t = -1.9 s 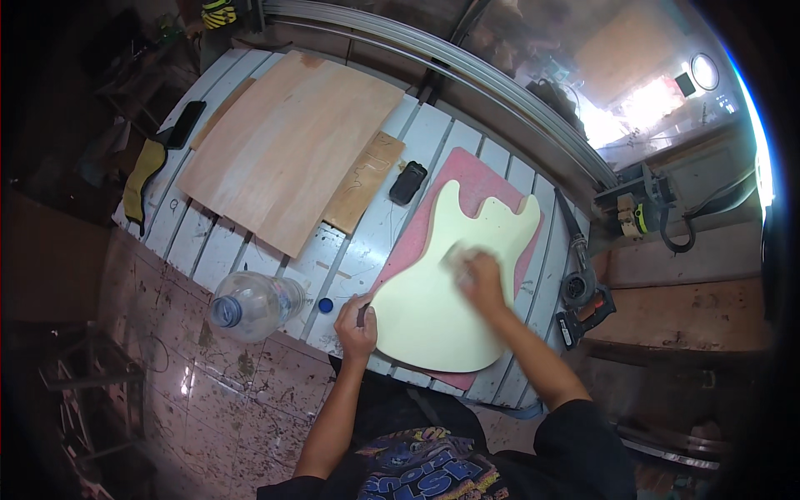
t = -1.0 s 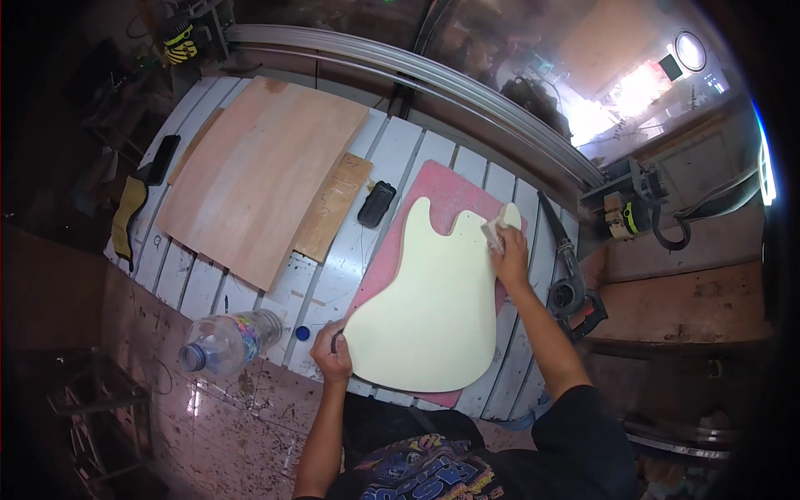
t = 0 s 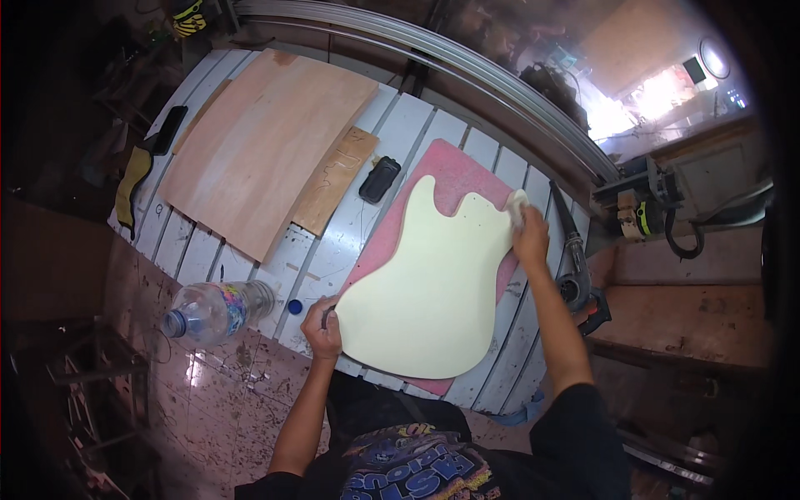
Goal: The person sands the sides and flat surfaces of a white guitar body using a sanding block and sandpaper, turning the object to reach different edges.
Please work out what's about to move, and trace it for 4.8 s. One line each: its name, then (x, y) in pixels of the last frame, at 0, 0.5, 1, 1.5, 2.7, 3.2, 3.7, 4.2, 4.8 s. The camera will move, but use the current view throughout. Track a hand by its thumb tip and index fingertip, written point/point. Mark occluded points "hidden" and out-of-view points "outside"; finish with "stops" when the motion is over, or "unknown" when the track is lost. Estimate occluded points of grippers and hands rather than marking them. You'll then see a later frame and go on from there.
sanding block: (518, 211) (518, 207) (479, 219) (428, 252) (497, 303) (474, 301) (471, 338) (492, 313) (405, 346)
left hand: (332, 311)/(336, 299) (335, 309)/(337, 297) (334, 309)/(337, 297) (333, 308)/(338, 295) (342, 297)/(336, 286) (408, 277)/(385, 254) (409, 272)/(383, 255) (412, 270)/(387, 249) (407, 262)/(387, 250)
right hand: (523, 216)/(523, 199) (522, 216)/(528, 198) (477, 238)/(478, 213) (434, 268)/(434, 252) (487, 318)/(496, 306) (477, 316)/(483, 297) (473, 348)/(478, 332) (482, 327)/(489, 314) (417, 353)/(411, 340)

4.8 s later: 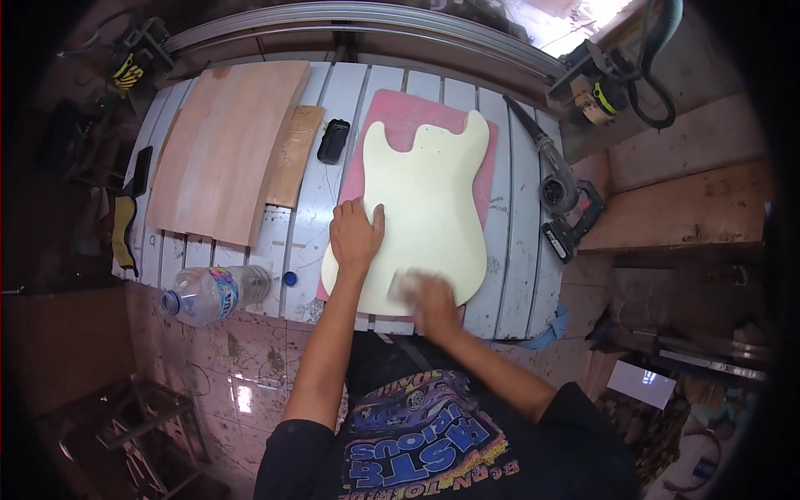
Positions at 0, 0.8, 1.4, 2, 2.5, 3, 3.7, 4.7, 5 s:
sanding block: (404, 289) (388, 238) (411, 195) (497, 247) (501, 303) (505, 314) (490, 291) (478, 267) (500, 298)
left hand: (380, 207)/(359, 203) (362, 204)/(356, 207) (350, 202)/(348, 211) (435, 291)/(424, 250) (443, 217)/(447, 184) (466, 313)/(482, 286) (459, 306)/(468, 262) (428, 272)/(423, 227) (371, 255)/(353, 216)
right hand: (418, 293)/(408, 281) (405, 241)/(389, 228) (415, 208)/(407, 198) (514, 237)/(492, 229) (519, 301)/(501, 286) (525, 314)/(507, 296) (482, 289)/(494, 273) (480, 276)/(482, 256) (491, 306)/(501, 284)

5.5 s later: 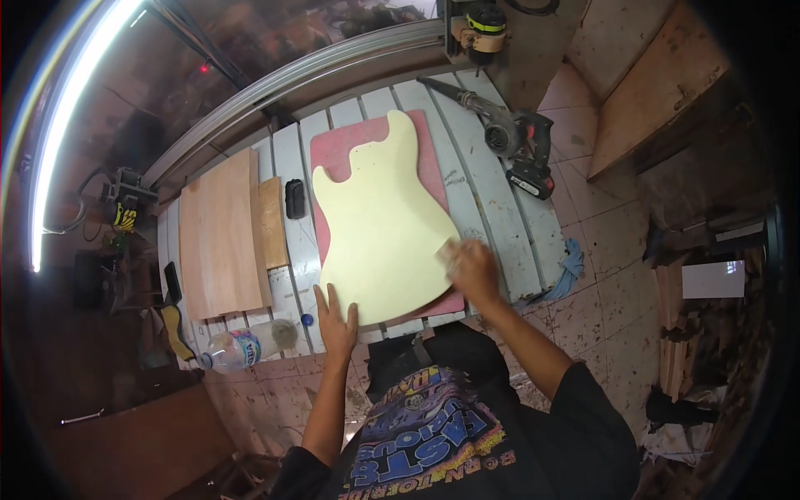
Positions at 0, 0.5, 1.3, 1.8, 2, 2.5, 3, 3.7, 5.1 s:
sanding block: (449, 256) (438, 169) (362, 215) (336, 165) (360, 303) (358, 245) (398, 124) (391, 151) (401, 128)
left hand: (355, 303)/(328, 283) (347, 306)/(332, 291) (358, 316)/(339, 301) (355, 321)/(335, 307) (353, 324)/(334, 311) (351, 322)/(334, 310) (353, 323)/(336, 310) (351, 326)/(334, 313) (355, 327)/(340, 317)
right hand: (440, 276)/(437, 258) (443, 173)/(446, 163) (383, 216)/(374, 211) (344, 186)/(332, 177) (368, 293)/(352, 289) (375, 237)/(359, 234) (404, 145)/(393, 128) (406, 160)/(389, 141) (415, 131)/(396, 120)

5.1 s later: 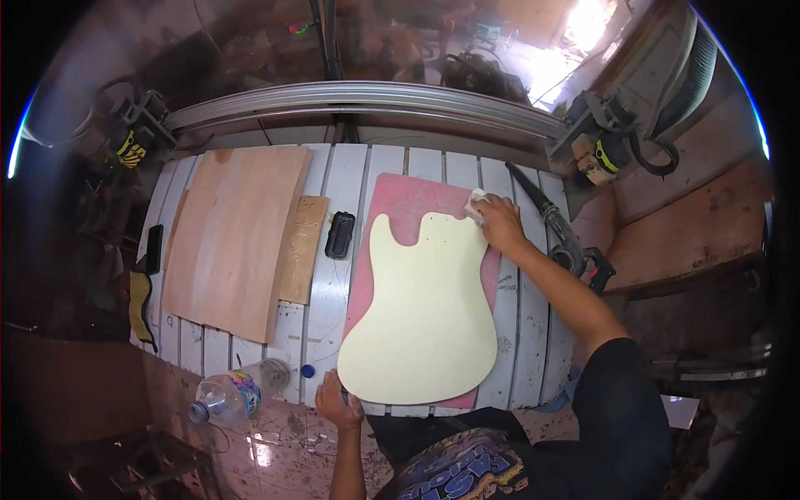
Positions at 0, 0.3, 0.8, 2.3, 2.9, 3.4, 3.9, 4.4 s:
sanding block: (478, 210) (475, 217) (477, 190) (525, 310) stops
small piece of sandpaper: hidden hidden hidden (522, 273) (482, 204) (475, 211) (477, 196) (477, 200)
left hand: (355, 392)/(337, 373) (355, 390)/(338, 372) (353, 391)/(335, 373) (413, 310)/(385, 278) stops
right hand: (485, 215)/(472, 196) (487, 219)/(477, 199) (480, 201)/(479, 183) (515, 275)/(521, 260) (494, 222)/(482, 201) (491, 214)/(478, 193) stops

